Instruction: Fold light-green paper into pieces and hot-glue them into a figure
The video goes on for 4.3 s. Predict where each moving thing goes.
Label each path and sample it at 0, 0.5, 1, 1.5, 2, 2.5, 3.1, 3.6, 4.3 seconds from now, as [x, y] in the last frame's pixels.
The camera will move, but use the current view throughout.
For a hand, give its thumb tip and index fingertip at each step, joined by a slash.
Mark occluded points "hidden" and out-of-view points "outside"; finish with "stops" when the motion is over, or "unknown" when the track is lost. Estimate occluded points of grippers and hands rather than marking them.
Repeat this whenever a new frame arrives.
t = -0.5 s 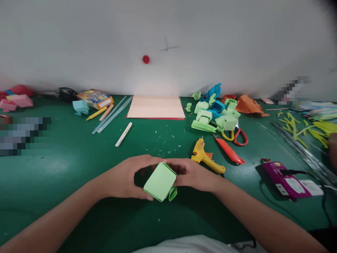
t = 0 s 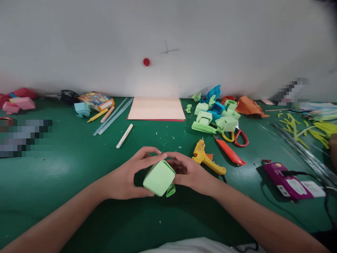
light-green boxy paper figure: [160, 179] [161, 170] [160, 163] [163, 167] [233, 98] [218, 104] [219, 102] [214, 101] [218, 97]
left hand: [154, 194]/[165, 156] [161, 182]/[160, 155] [157, 174]/[155, 147] [159, 177]/[158, 148] [150, 157]/[147, 138] [149, 161]/[149, 144] [151, 161]/[155, 149] [151, 163]/[157, 152] [152, 161]/[157, 155]
right hand: [166, 182]/[161, 156] [166, 171]/[163, 152] [167, 181]/[165, 150] [171, 175]/[167, 157] [231, 108]/[237, 92] [218, 109]/[218, 98] [220, 107]/[219, 96] [215, 107]/[209, 96] [222, 100]/[219, 95]

